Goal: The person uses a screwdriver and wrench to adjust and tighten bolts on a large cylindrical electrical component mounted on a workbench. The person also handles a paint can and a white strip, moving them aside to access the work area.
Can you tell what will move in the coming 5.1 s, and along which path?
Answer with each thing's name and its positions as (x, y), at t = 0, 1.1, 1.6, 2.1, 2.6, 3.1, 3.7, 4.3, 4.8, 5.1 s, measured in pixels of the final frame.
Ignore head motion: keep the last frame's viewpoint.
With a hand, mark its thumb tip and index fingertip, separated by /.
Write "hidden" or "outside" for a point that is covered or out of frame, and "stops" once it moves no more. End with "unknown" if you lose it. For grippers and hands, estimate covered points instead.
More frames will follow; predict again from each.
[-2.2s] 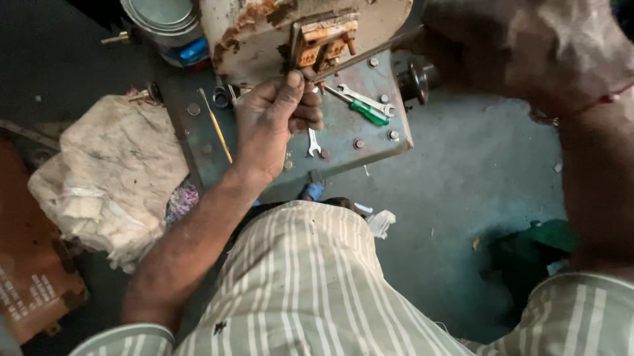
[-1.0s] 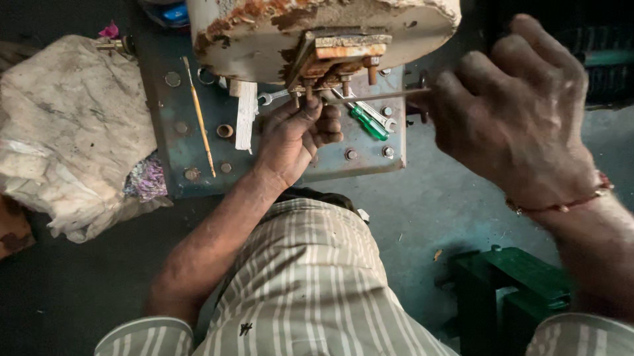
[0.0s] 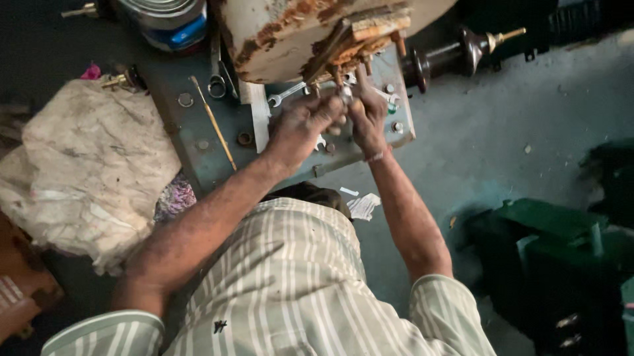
offset ring spanner: (350, 96) (391, 78) (384, 78) (386, 95) (373, 84) (345, 80) (358, 109) (373, 86) (370, 89) (349, 94)
left hand: (334, 104)/(345, 102) (332, 92)/(340, 88) (332, 88)/(336, 86) (333, 103)/(338, 98) (331, 87)/(342, 85) (339, 93)/(344, 90) (327, 98)/(341, 104) (331, 92)/(346, 94) (335, 89)/(342, 94) (335, 88)/(339, 95)
right hand: (345, 100)/(351, 90) (413, 74)/(427, 61) (406, 82)/(404, 78) (405, 100)/(412, 94) (411, 75)/(425, 94) (352, 92)/(348, 78) (369, 111)/(368, 106) (366, 86)/(390, 76) (376, 78)/(367, 69) (358, 106)/(349, 91)

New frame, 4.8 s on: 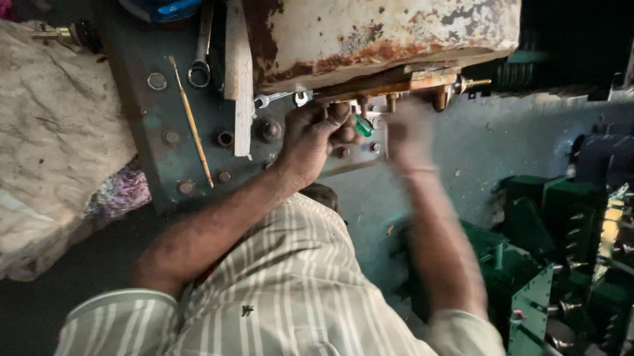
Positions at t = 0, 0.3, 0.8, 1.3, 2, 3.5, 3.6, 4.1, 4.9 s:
offset ring spanner: (374, 115) (347, 113) (353, 121) (389, 122) (359, 114) (394, 114) (380, 115) (358, 113) (399, 115)
left hand: (342, 108)/(346, 114) (342, 108)/(344, 115) (347, 122)/(352, 129) (336, 113)/(350, 117) (341, 104)/(348, 110) (337, 106)/(349, 107) (340, 108)/(349, 106) (344, 114)/(351, 115) (339, 108)/(350, 112)
right hand: (382, 105)/(373, 94) (350, 124)/(341, 105) (347, 127)/(344, 114) (414, 128)/(428, 124) (364, 114)/(358, 113) (410, 115)/(427, 108) (391, 100)/(384, 87) (361, 111)/(356, 109) (416, 124)/(462, 117)

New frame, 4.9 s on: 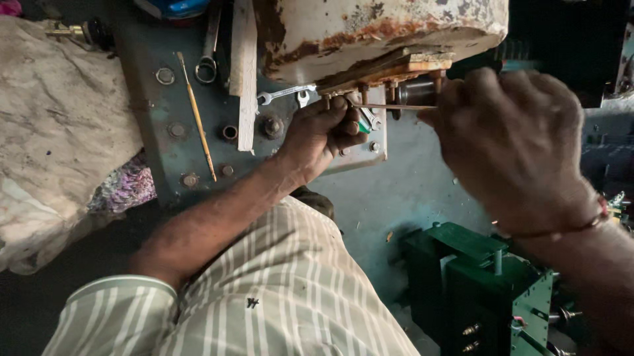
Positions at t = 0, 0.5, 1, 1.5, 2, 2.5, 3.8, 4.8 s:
offset ring spanner: (396, 107) (373, 110) (364, 138) (380, 135) (358, 125) (363, 137) (332, 124) (348, 124)
left hand: (339, 103)/(349, 107) (341, 108)/(344, 112) (346, 128)/(355, 133) (324, 121)/(342, 125) (314, 104)/(332, 108) (316, 106)/(322, 109) (324, 110)/(326, 115) (311, 107)/(325, 115)
right hand: (412, 112)/(455, 104) (390, 99)/(385, 88) (371, 128)/(368, 123) (398, 136)/(419, 124) (389, 138)/(394, 134) (366, 162)/(377, 151) (334, 136)/(329, 118) (398, 132)/(408, 149)

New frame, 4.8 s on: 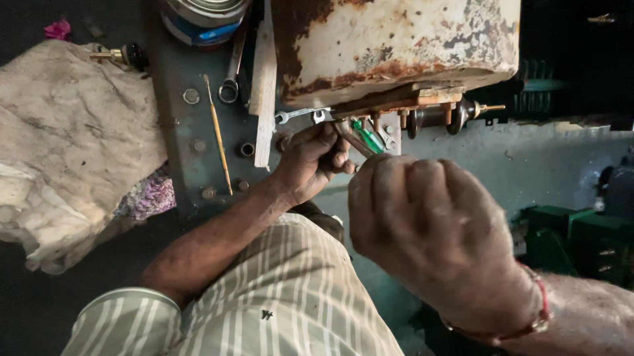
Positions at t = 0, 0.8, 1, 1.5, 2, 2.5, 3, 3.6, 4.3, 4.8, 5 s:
offset ring spanner: (361, 145) (370, 145) (371, 138) (351, 135) (399, 161) (363, 141) (390, 135) (396, 135) (350, 130) (390, 161) (397, 143)
left hand: (327, 127)/(339, 134) (328, 128)/(334, 128) (330, 127)/(337, 128) (340, 122)/(342, 135) (329, 137)/(347, 136) (335, 126)/(345, 127) (334, 116)/(346, 119) (329, 120)/(346, 128) (342, 123)/(346, 136) (327, 131)/(345, 139) (328, 125)/(343, 130)
right hand: (408, 159)/(418, 176) (384, 150)/(400, 152) (424, 177)/(428, 175) (354, 145)/(352, 140) (442, 173)/(437, 171) (419, 165)/(425, 185) (434, 165)/(429, 158) (440, 148)/(458, 147) (350, 139)/(350, 129) (430, 175)/(432, 170) (441, 161)/(450, 157)

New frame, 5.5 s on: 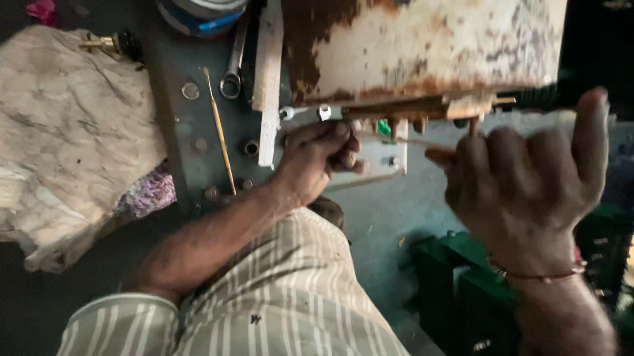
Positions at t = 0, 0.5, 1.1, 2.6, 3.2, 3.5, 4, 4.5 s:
offset ring spanner: (404, 140) (371, 141) (405, 145) (397, 131) (412, 167) (423, 144) (426, 133) (410, 125)
left hand: (343, 126)/(352, 134) (350, 134)/(355, 141) (339, 124)/(354, 131) (340, 124)/(345, 131) (357, 146)/(370, 152) (362, 122)/(372, 124) (365, 124)/(373, 124) (365, 123)/(368, 130)
right hand: (447, 150)/(498, 159) (384, 143)/(387, 148) (443, 158)/(487, 178) (413, 135)/(437, 147) (437, 177)/(463, 183) (445, 153)/(489, 171) (462, 134)/(490, 153) (432, 120)/(448, 141)

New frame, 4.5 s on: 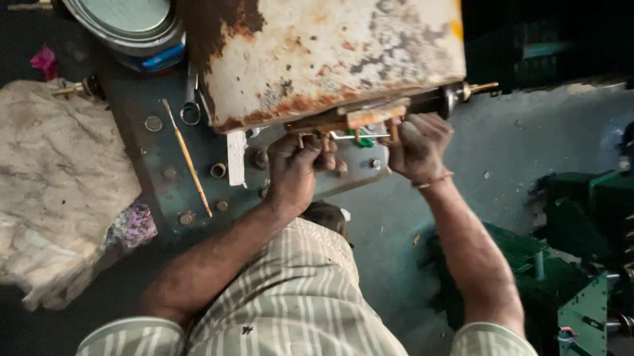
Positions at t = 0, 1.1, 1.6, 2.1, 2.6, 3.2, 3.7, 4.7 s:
offset ring spanner: (367, 136) (419, 129) (422, 149) (386, 178) (355, 170) (374, 168) (386, 159) (474, 166)
left hand: (319, 141)/(325, 147) (351, 149)/(357, 147) (348, 143)/(360, 144) (320, 164)/(338, 171) (314, 145)/(329, 154) (310, 147)/(329, 153) (308, 149)/(325, 153) (368, 156)/(400, 155)
right hand: (390, 128)/(410, 147) (477, 138)/(516, 119) (472, 159)/(517, 157) (440, 212)/(491, 217) (385, 223)/(425, 226) (428, 220)/(461, 195) (429, 180)/(476, 172) (542, 232)/(590, 201)

